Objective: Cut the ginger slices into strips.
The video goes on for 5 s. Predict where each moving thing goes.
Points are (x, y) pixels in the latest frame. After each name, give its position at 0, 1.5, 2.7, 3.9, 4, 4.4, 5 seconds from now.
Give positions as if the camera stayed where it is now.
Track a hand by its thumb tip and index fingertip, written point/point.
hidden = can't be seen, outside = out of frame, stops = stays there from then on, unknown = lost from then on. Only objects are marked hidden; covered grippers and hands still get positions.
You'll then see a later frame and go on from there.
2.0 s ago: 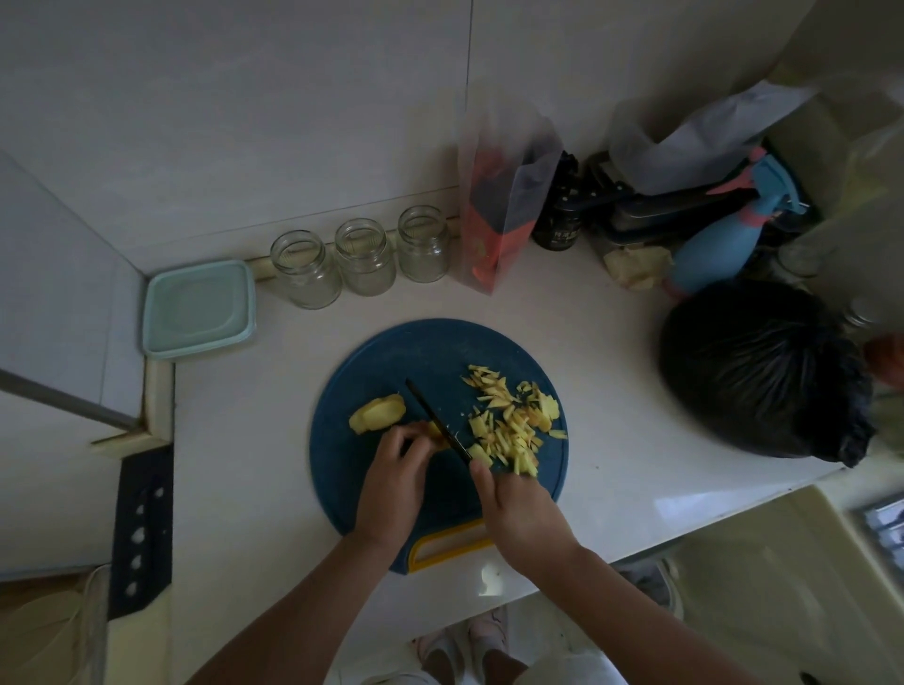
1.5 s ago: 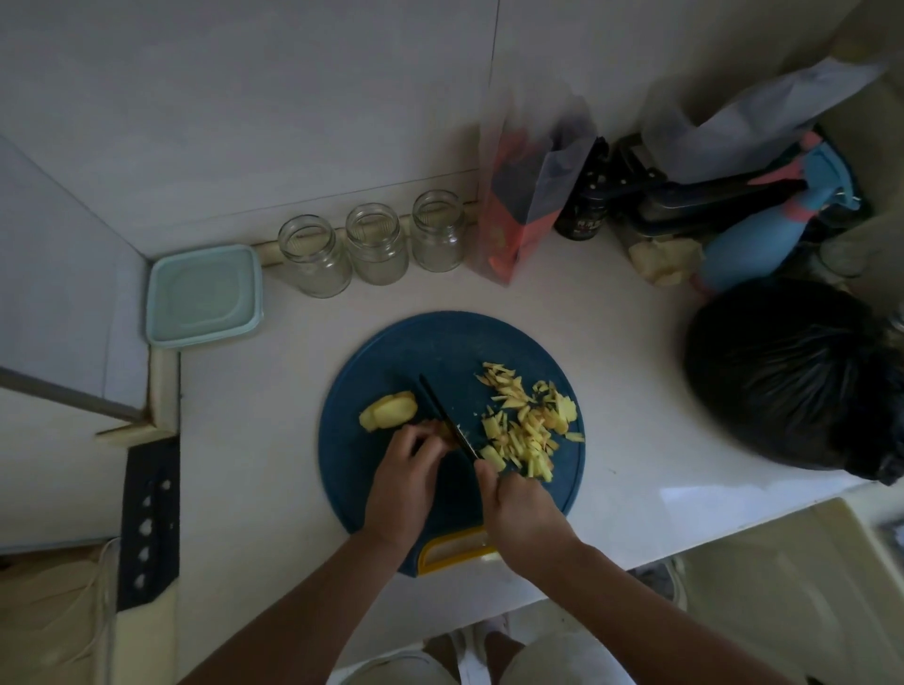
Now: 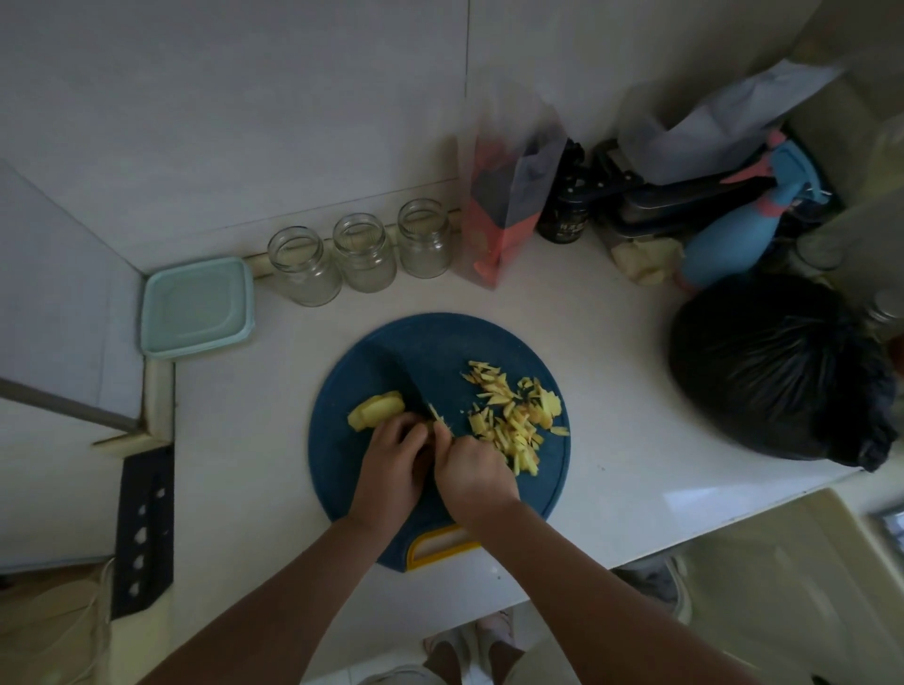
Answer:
black kitchen knife: (422, 410) (449, 436) (477, 412) (457, 453) (456, 452) (457, 433) (433, 405)
right hand: (441, 414)/(444, 462) (476, 453)/(497, 511) (499, 435)/(493, 492) (471, 470)/(494, 516) (472, 470)/(493, 519) (484, 445)/(504, 502) (451, 423)/(455, 466)

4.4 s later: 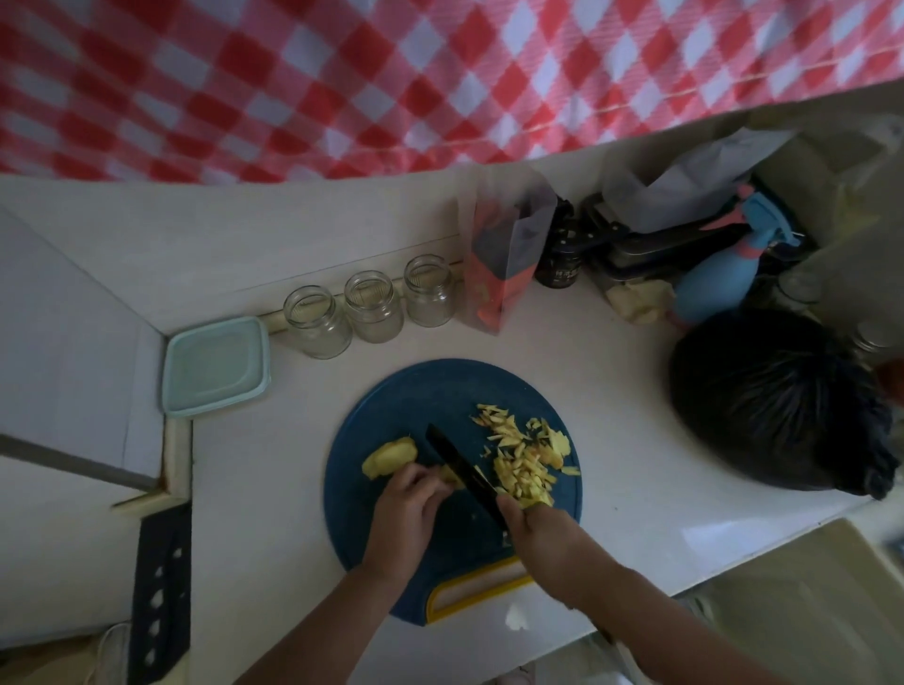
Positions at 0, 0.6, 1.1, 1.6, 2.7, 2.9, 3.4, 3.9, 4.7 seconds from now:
black kitchen knife: (472, 479) (446, 451) (465, 475) (461, 479) (469, 470) (456, 474) (455, 477) (433, 455) (451, 473)
right hand: (499, 490)/(522, 548) (465, 469)/(470, 512) (493, 487)/(511, 547) (488, 497)/(513, 558) (494, 489)/(505, 551) (485, 491)/(505, 550) (482, 494)/(504, 552) (457, 473)/(468, 524) (478, 486)/(499, 547)

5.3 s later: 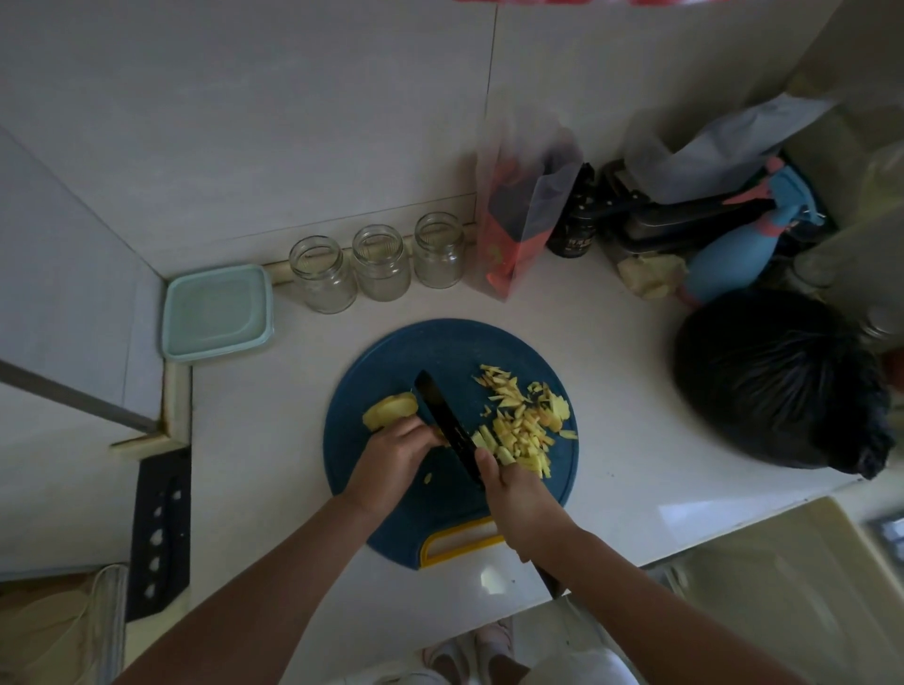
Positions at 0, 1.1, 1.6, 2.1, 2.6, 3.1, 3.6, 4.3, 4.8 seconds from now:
black kitchen knife: (455, 429) (450, 413) (445, 422) (447, 426) (453, 429) (448, 425) (441, 407) (480, 403) (441, 465)
left hand: (437, 444)/(444, 445) (444, 431)/(444, 431) (439, 429)/(435, 445) (436, 436)/(437, 445) (443, 434)/(436, 440) (442, 435)/(435, 441) (434, 432)/(438, 440) (430, 406)/(437, 415) (403, 419)/(393, 383)
right hand: (476, 446)/(492, 504) (471, 434)/(472, 486) (467, 440)/(477, 496) (468, 446)/(486, 503) (471, 439)/(471, 490) (467, 437)/(468, 488) (459, 422)/(456, 472) (500, 420)/(490, 478) (458, 484)/(441, 544)

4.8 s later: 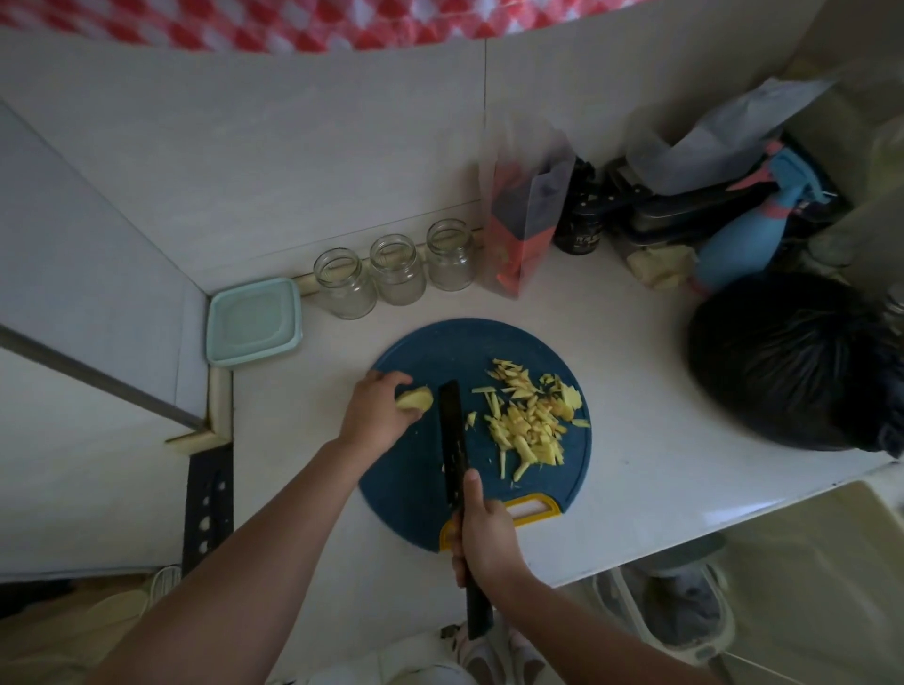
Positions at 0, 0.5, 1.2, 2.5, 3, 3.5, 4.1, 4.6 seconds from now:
black kitchen knife: (455, 452) (493, 418) (458, 432) (426, 440) (433, 438) (431, 442) (425, 425) (426, 441)
oval stack of ginger slices: (414, 401) (416, 432) (418, 453) stops
left hand: (420, 412)/(410, 380) (418, 436)/(414, 422) (419, 449)/(420, 435) (429, 447)/(418, 450) (427, 451)/(410, 443) (429, 448)/(414, 449) (421, 447)/(411, 438) (417, 446)/(407, 443)
right hand: (471, 470)/(457, 527) (509, 432)/(493, 486) (480, 455)/(487, 510) (448, 460)/(469, 511) (457, 466)/(486, 515) (462, 465)/(475, 499) (449, 446)/(463, 490) (455, 463)/(483, 511)

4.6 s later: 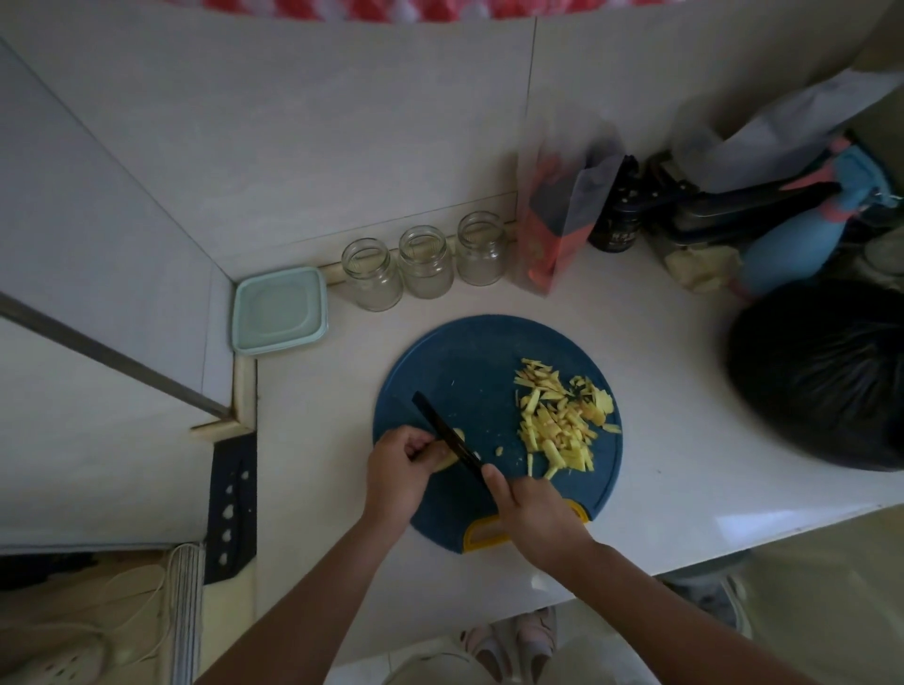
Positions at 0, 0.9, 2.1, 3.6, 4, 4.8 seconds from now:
black kitchen knife: (455, 442) (447, 423) (437, 438) (442, 446) (431, 431) (475, 425)
left hand: (443, 445)/(433, 442) (442, 445)/(437, 443) (449, 451)/(433, 447) (445, 456)/(428, 453) (443, 454)/(427, 451) (438, 456)/(421, 458)
right hand: (484, 466)/(512, 517) (482, 443)/(481, 466) (460, 460)/(472, 501) (466, 475)/(491, 521) (456, 452)/(470, 501) (496, 444)/(508, 499)

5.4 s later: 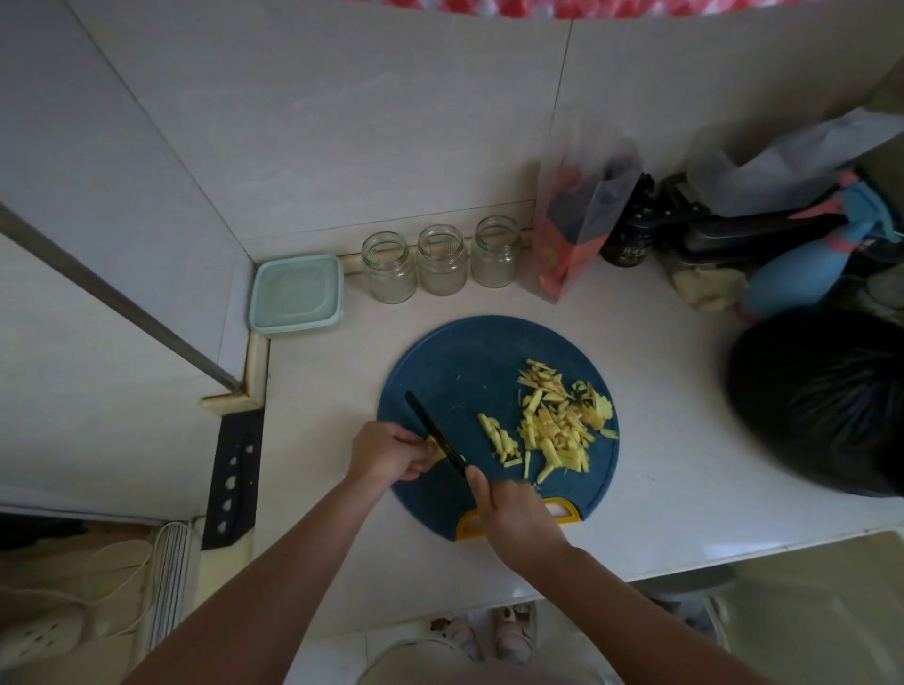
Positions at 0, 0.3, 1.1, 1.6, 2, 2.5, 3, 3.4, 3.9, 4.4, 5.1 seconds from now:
black kitchen knife: (442, 441) (439, 440) (466, 430) (443, 439) (439, 443) (432, 444) (439, 415) (436, 438) (432, 454) (405, 419) (431, 448)
left hand: (437, 448)/(422, 446) (439, 447)/(423, 445) (436, 448)/(421, 446) (438, 451)/(421, 446) (436, 451)/(421, 445) (434, 452)/(421, 446) (431, 453)/(421, 445) (436, 458)/(420, 453) (430, 465)/(416, 459) (422, 458)/(417, 459) (432, 463)/(410, 471)
right hand: (471, 472)/(497, 511) (483, 468)/(484, 453) (492, 461)/(500, 500) (472, 467)/(486, 511) (465, 470)/(484, 518) (461, 468)/(478, 501) (461, 437)/(466, 476) (464, 460)/(481, 505) (453, 480)/(478, 524) (423, 439)/(441, 476) (467, 570)/(474, 475)

